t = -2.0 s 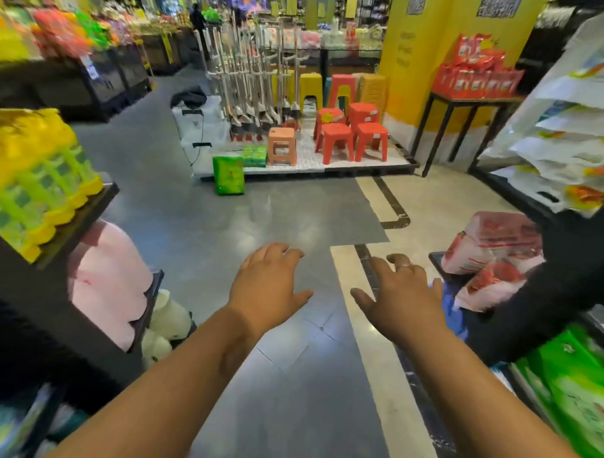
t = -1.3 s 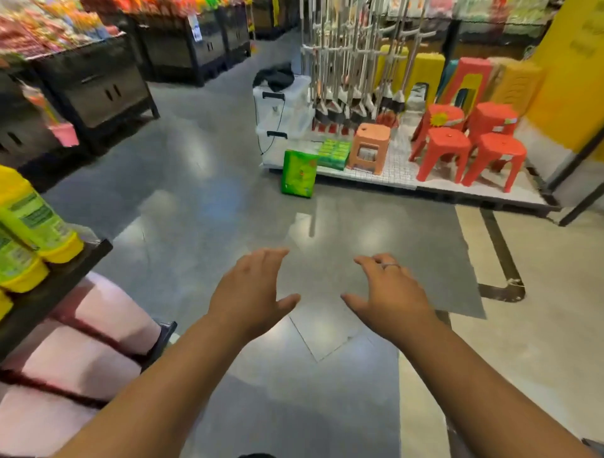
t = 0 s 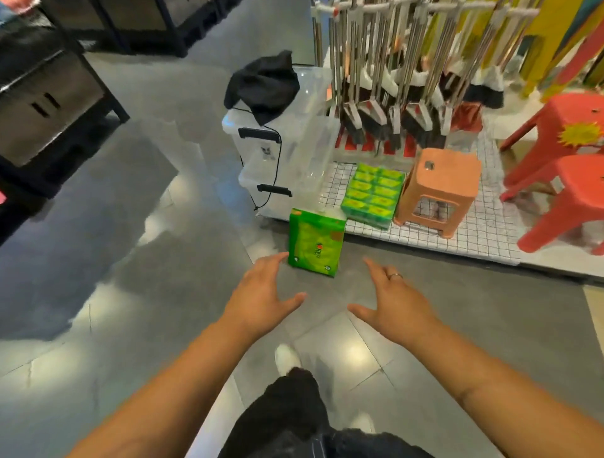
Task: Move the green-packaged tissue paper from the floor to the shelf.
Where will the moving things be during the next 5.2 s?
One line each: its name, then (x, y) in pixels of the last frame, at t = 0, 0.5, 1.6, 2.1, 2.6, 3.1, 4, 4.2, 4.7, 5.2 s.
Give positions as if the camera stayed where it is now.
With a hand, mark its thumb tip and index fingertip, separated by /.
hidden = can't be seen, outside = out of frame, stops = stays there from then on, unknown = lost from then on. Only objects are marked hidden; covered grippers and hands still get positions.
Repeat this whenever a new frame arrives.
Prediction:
green tissue paper multipack: (316, 242) (316, 242) (317, 251) (324, 245) (321, 234) (336, 255) outside outside hidden hidden
left hand: (304, 283)/(288, 242) (295, 202)/(295, 181) (303, 236)/(311, 217) (304, 229)/(312, 215) (303, 214)/(310, 201) (300, 212)/(314, 207) outside unknown
right hand: (345, 294)/(365, 248) (316, 210)/(337, 192) (329, 248)/(332, 228) (334, 235)/(338, 218) (332, 227)/(355, 226) (345, 297)/(355, 307) outside unknown

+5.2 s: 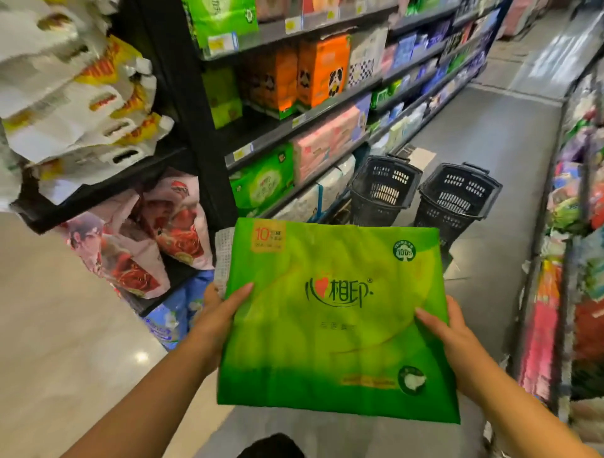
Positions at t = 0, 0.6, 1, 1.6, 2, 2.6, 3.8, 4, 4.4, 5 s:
green tissue paper multipack: (335, 319) (309, 226) (287, 182) (266, 136) (260, 130) (232, 166) (219, 158) (206, 165) (198, 164) (188, 155)
left hand: (250, 282)/(236, 269) (259, 158)/(247, 167) (255, 112)/(239, 129) (254, 82)/(236, 76) (252, 80)/(223, 66) (246, 89)/(225, 78) (243, 126)/(222, 100) (249, 137)/(232, 106) (244, 131)/(232, 103) (230, 133)/(218, 105)
right hand: (410, 305)/(422, 281) (349, 139)/(356, 139) (333, 81)/(322, 93) unknown

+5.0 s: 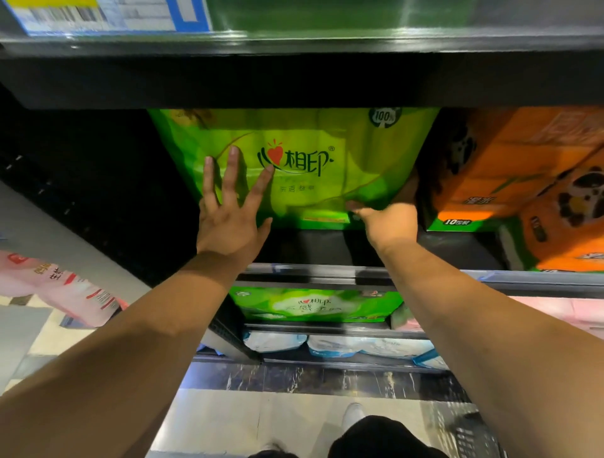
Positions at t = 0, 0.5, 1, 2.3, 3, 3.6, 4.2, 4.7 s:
green tissue paper multipack: (297, 166) (287, 147) (286, 140) (293, 163) (293, 163) hidden hidden hidden
left hand: (268, 218)/(264, 161) (274, 199)/(269, 139) (276, 200)/(272, 136) (235, 341)/(212, 292) outside unknown
right hand: (348, 202)/(395, 178) (344, 182)/(400, 150) (344, 174)/(398, 142) (298, 305)/(311, 252) outside unknown

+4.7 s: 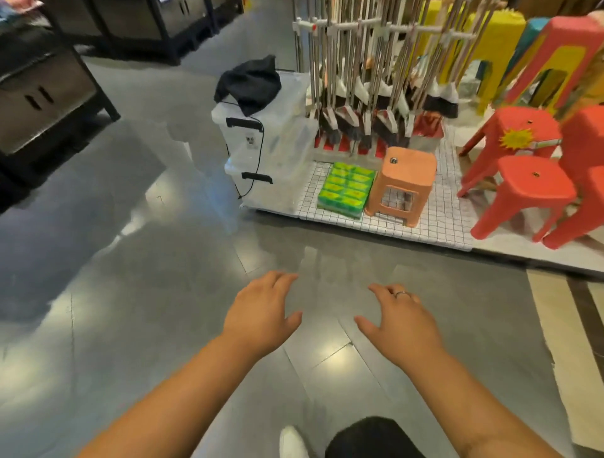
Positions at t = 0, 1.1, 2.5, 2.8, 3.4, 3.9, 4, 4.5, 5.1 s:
green tissue multipack with visible packets: (346, 189) (346, 189) (338, 188) (336, 189) (331, 187) (329, 196) (328, 196) (358, 204) (422, 337)
left hand: (302, 307)/(295, 270) (331, 135)/(330, 128) (325, 189)/(310, 196) (326, 185)/(316, 196) (316, 182)/(307, 191) (311, 182)/(304, 187) (312, 180)/(305, 183) (347, 175)/(345, 172) (449, 278)/(460, 281)
right hand: (355, 308)/(369, 277) (346, 148)/(357, 147) (342, 178)/(351, 166) (341, 178)/(351, 164) (341, 167)/(352, 170) (343, 182)/(359, 184) (343, 182)/(359, 188) (379, 202)/(399, 212) (441, 392)/(468, 446)

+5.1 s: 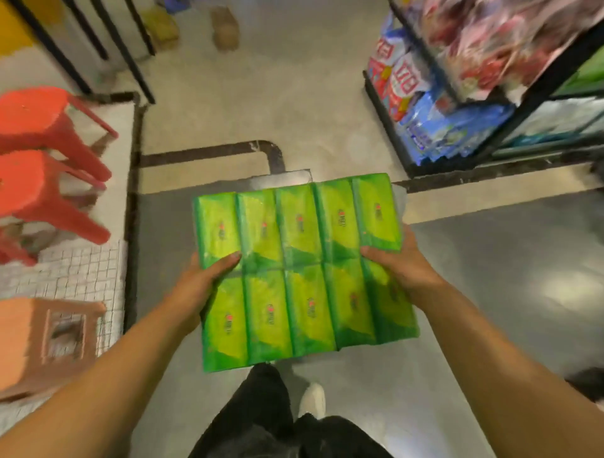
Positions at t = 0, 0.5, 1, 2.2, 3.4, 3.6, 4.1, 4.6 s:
green tissue multipack with visible packets: (304, 270) (504, 172) outside outside outside outside outside outside
left hand: (251, 256)/(241, 244) (452, 126)/(440, 117) outside outside outside outside outside outside
right hand: (367, 248)/(386, 225) (568, 208)/(597, 217) outside outside outside outside outside outside

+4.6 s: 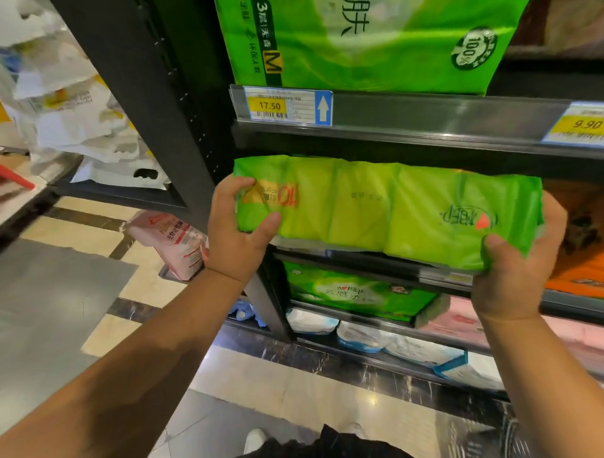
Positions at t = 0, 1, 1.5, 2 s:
green tissue multipack with visible packets: (385, 215) (368, 205) (351, 201) (352, 198)
left hand: (276, 207)/(256, 182) (310, 233)/(277, 185) (311, 237)/(284, 182) (316, 240)/(291, 189)
right hand: (482, 236)/(519, 186) (404, 216)/(457, 206) (391, 201)/(417, 228) (399, 208)/(424, 220)

